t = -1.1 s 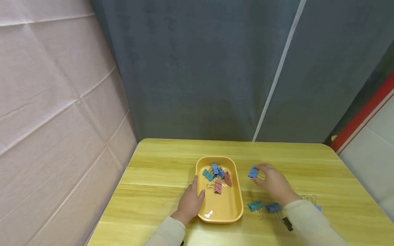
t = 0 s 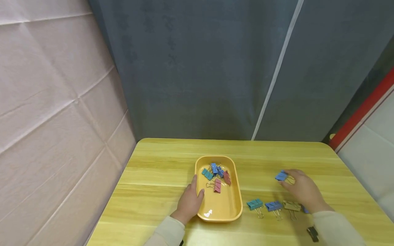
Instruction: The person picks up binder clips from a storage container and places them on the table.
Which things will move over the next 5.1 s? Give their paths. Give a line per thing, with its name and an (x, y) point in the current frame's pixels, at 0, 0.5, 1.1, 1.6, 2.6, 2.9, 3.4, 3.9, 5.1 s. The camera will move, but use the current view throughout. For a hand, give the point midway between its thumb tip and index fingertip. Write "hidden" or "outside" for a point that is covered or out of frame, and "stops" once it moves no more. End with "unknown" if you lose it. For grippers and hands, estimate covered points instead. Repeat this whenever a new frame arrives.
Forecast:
blue binder clip: (281, 176) (295, 179) (311, 182) (320, 187) (329, 201) (329, 202) stops
right hand: (282, 178) (296, 181) (312, 183) (323, 188) (331, 202) (331, 204) (330, 206) (329, 207) (331, 202)

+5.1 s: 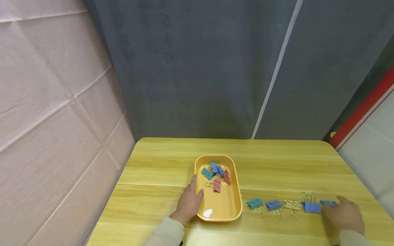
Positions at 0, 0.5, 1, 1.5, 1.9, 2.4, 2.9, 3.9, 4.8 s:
right hand: (332, 202) (332, 193) (321, 183) (300, 179) (281, 176) (262, 176) (245, 175) (221, 179) (216, 183)

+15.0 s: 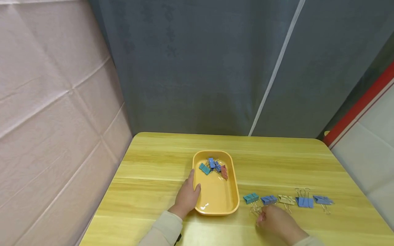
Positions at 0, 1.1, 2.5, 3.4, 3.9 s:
pink binder clip: (261, 218) hidden hidden (251, 228) (256, 227)
right hand: (264, 224) (261, 231) (254, 230) (255, 230) (256, 209)

